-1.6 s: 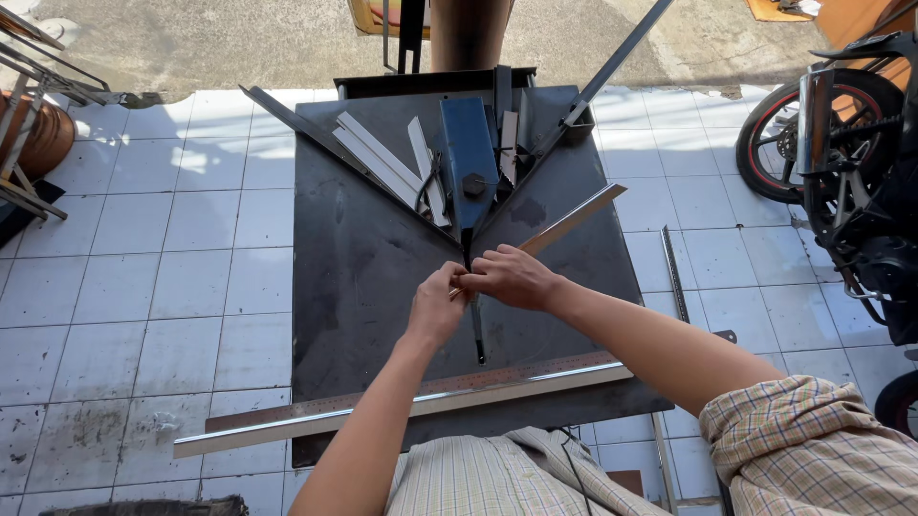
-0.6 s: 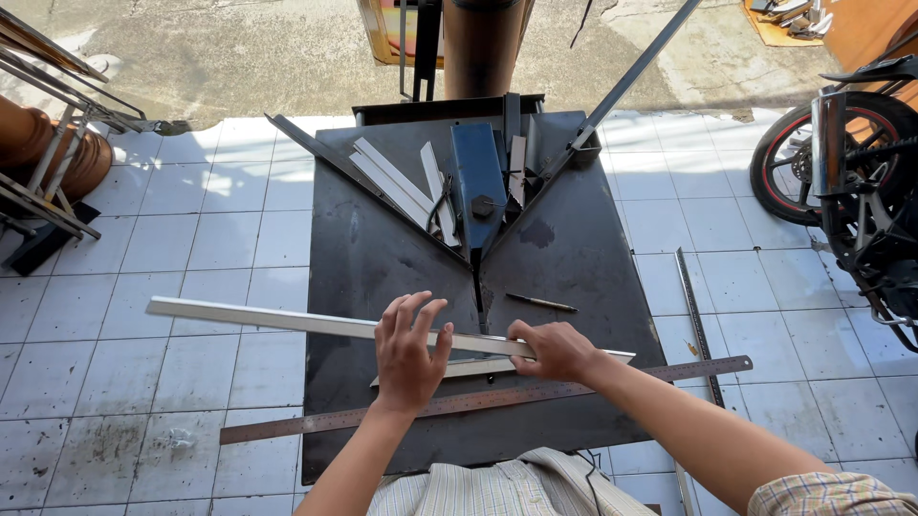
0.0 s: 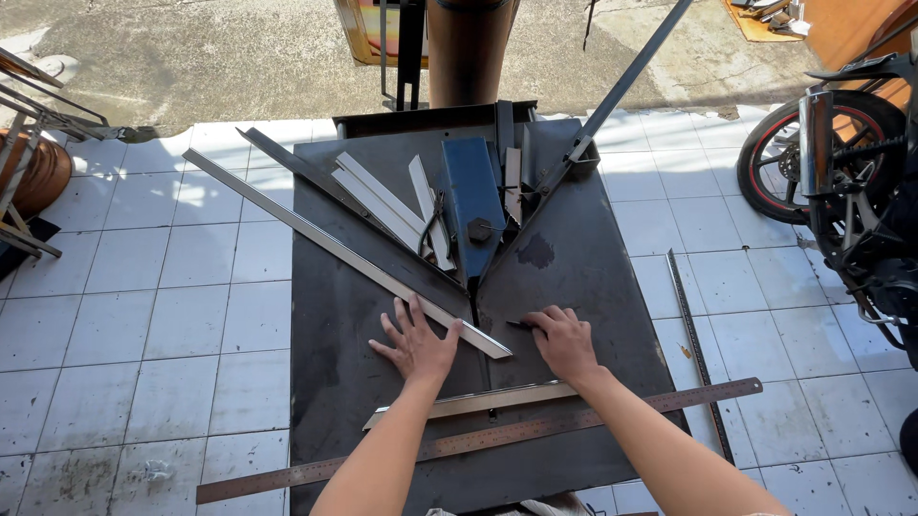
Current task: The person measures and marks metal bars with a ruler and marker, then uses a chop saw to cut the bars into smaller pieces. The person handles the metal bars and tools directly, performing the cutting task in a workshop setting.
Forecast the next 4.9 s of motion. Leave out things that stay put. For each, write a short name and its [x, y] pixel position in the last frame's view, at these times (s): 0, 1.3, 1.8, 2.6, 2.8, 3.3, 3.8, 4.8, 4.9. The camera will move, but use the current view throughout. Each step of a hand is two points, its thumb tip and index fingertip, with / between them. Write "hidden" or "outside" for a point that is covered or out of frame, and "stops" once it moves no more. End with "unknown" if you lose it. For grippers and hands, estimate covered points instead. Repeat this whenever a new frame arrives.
short mitred silver bar: [480, 401] [480, 401] [480, 401] [480, 401] [480, 401] [480, 401] [482, 410] [499, 443] [499, 443]
long silver bar: [347, 255] [345, 189] [346, 196] [334, 271] [316, 306] [347, 397] [390, 397] [400, 391] [398, 390]
black marker pen: [522, 325] [582, 376] stops
left hand: [458, 322]/[414, 297] [436, 266]/[397, 236] [434, 267]/[394, 238] [454, 346]/[426, 316] [461, 354]/[441, 335] [408, 376]/[399, 356] [446, 388]/[441, 361] [439, 378]/[442, 360] [439, 376]/[442, 359]
right hand: [537, 328]/[526, 318] [514, 288]/[513, 263] [517, 288]/[510, 265] [533, 390]/[526, 391] [518, 371]/[518, 362] [562, 323]/[548, 288] [506, 422]/[493, 406] [536, 377]/[536, 371] [519, 387]/[521, 374]

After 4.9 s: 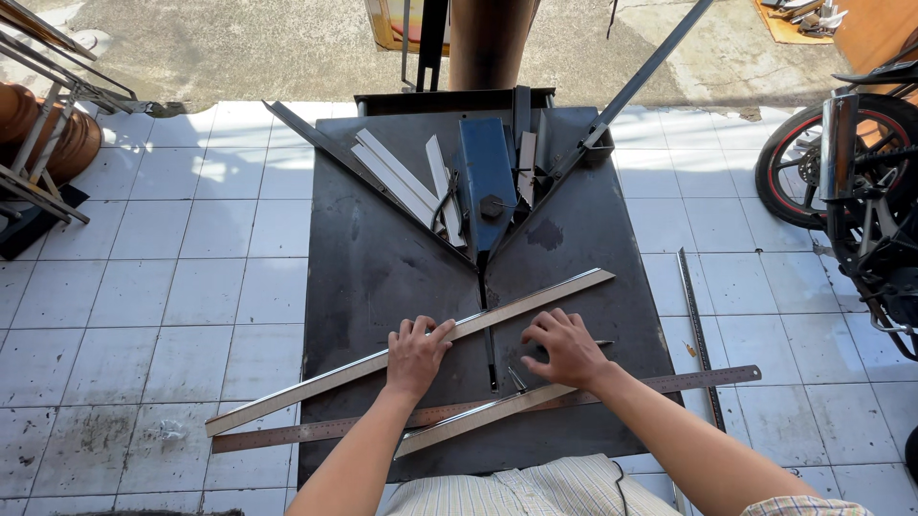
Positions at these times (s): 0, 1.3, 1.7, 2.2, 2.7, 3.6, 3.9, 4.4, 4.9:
long silver bar: [409, 350] [453, 325] [493, 288] [499, 275] [505, 274] [480, 293] stops
left hand: [448, 341]/[452, 326] [466, 335]/[456, 309] [561, 274]/[559, 244] [504, 304]/[507, 309] [472, 341]/[473, 318] [474, 336]/[475, 307] [463, 332]/[471, 307] [460, 337]/[470, 316] [458, 337]/[470, 316]
right hand: [525, 355]/[527, 343] [532, 248]/[539, 226] [568, 213]/[574, 199] [529, 244]/[540, 226] [558, 205]/[565, 196] [529, 273]/[525, 239] [527, 272]/[526, 239] [532, 282]/[526, 246] [534, 278]/[528, 245]

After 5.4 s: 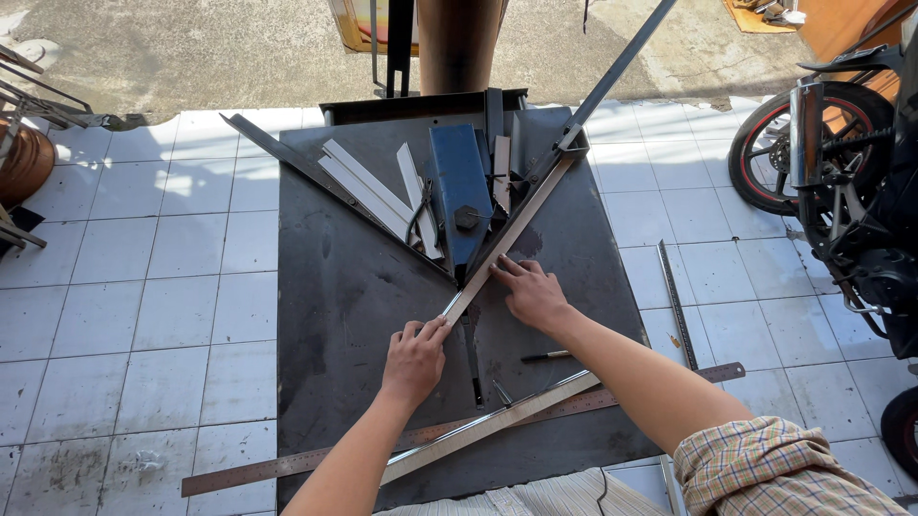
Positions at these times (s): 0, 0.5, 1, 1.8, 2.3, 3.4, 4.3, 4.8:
long silver bar: [456, 308] [456, 308] [456, 305] [454, 309] [454, 308] [456, 303] [460, 300] [478, 280]
left hand: [437, 348]/[447, 329] [436, 347]/[446, 326] [436, 347]/[445, 323] [438, 343]/[445, 317] [440, 343]/[444, 316] [443, 340]/[451, 319] [452, 336]/[455, 313] [445, 326]/[448, 331]
right hand: [514, 297]/[490, 268] [512, 282]/[509, 253] [508, 279]/[507, 248] [510, 264]/[514, 232] [518, 250]/[520, 223] [508, 244]/[505, 231] [521, 251]/[517, 225] [543, 237]/[516, 224]

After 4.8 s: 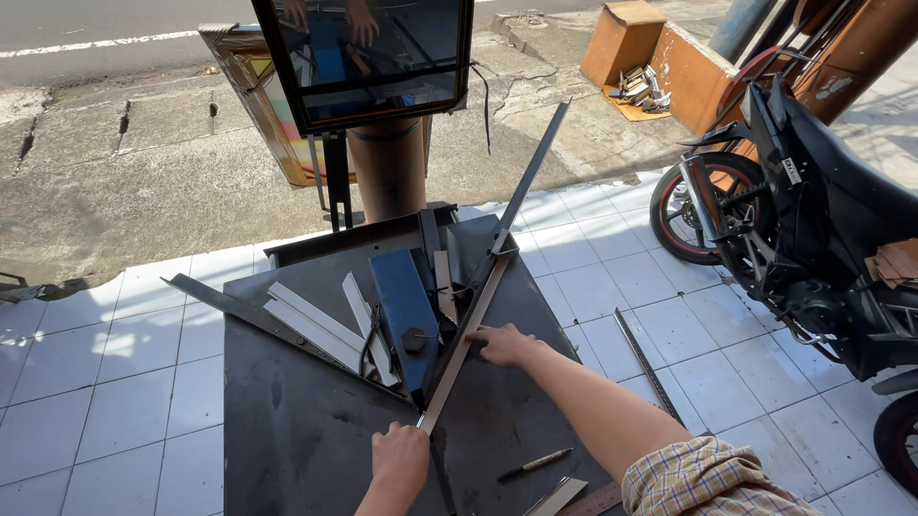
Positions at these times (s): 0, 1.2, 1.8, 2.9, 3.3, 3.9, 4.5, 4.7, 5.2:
long silver bar: [439, 398] [423, 429] [425, 429] [420, 432] outside outside stops
short mitred silver bar: hidden hidden hidden hidden [464, 338] [464, 335] [462, 328] [449, 298] [458, 325]
left hand: [413, 456]/[417, 461] [408, 480]/[418, 446] [406, 486]/[408, 462] [403, 488]/[406, 463] outside [376, 468]/[355, 437] [373, 456]/[353, 428] [364, 417]/[345, 391] [372, 451]/[353, 424]
right hand: [491, 346]/[465, 336] [440, 387]/[460, 338] [442, 382]/[459, 337] [438, 385]/[456, 339] [439, 386]/[458, 338] [443, 379]/[459, 337] [438, 367]/[455, 328] [427, 335]/[445, 300] [437, 363]/[454, 325]

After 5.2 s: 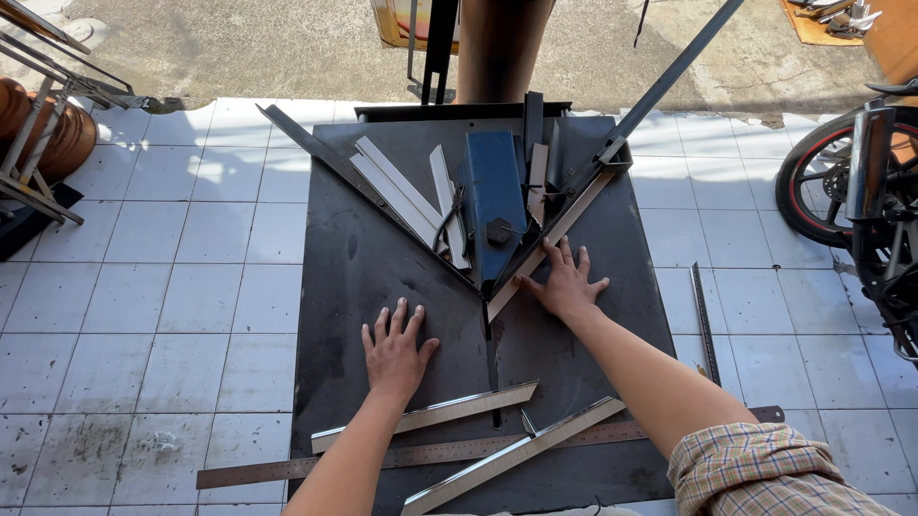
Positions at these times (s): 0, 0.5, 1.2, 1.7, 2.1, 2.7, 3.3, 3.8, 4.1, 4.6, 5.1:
long silver bar: [426, 416] [428, 449] [378, 438] [365, 430] [422, 344] [432, 271] [431, 270] [433, 270] [430, 258] [425, 237] [419, 307]
short mitred silver bar: [549, 244] [546, 277] [556, 340] [538, 427] [527, 393] stops
small triangular offcut: hidden hidden hidden hidden hidden hidden hidden hidden hidden [498, 299] [499, 338]
left hand: [436, 341]/[422, 311] [450, 442]/[447, 407] [375, 424]/[392, 406] [362, 415]/[379, 393] [414, 334]/[431, 320] [454, 299]/[424, 267] [455, 296]/[422, 259] [455, 301]/[423, 262] [453, 287]/[422, 250] [452, 267]/[421, 233] [434, 331]/[431, 292]
right hand: [517, 276]/[543, 241] [555, 319]/[529, 287] [555, 371]/[529, 351] [515, 453]/[496, 430] [491, 396]/[490, 373] [545, 307]/[543, 282] [548, 308]/[541, 283] [547, 309]/[540, 282] [544, 299]/[536, 272] [544, 282]/[533, 254] [508, 347]/[512, 344]

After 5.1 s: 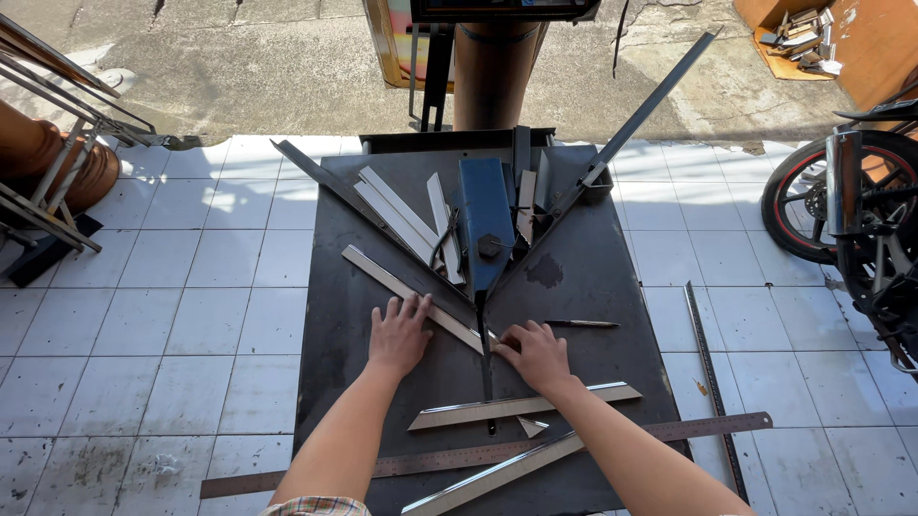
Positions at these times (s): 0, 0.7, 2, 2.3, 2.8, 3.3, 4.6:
long silver bar: [415, 300] [436, 348] [421, 505] outside [419, 464] [452, 436] [419, 424]
long rusty steel ruler: [480, 454] [480, 454] [499, 452] [503, 446] [517, 439] [506, 426] [449, 415]
black marker pen: [581, 324] [581, 324] [581, 324] [581, 324] [581, 324] [567, 328] [516, 408]
small triangular offcut: [492, 340] [516, 339] stops
left hand: [431, 332]/[427, 296] [401, 334]/[427, 332] outside/[369, 492] outside [322, 472]/[362, 456] [366, 432]/[402, 422] [326, 418]/[366, 404]
right hand: [499, 344]/[504, 343] [491, 394]/[484, 376] [508, 471]/[498, 445] [494, 462]/[496, 455] [551, 441]/[580, 446] [591, 347]/[589, 334] [490, 433]/[482, 433]

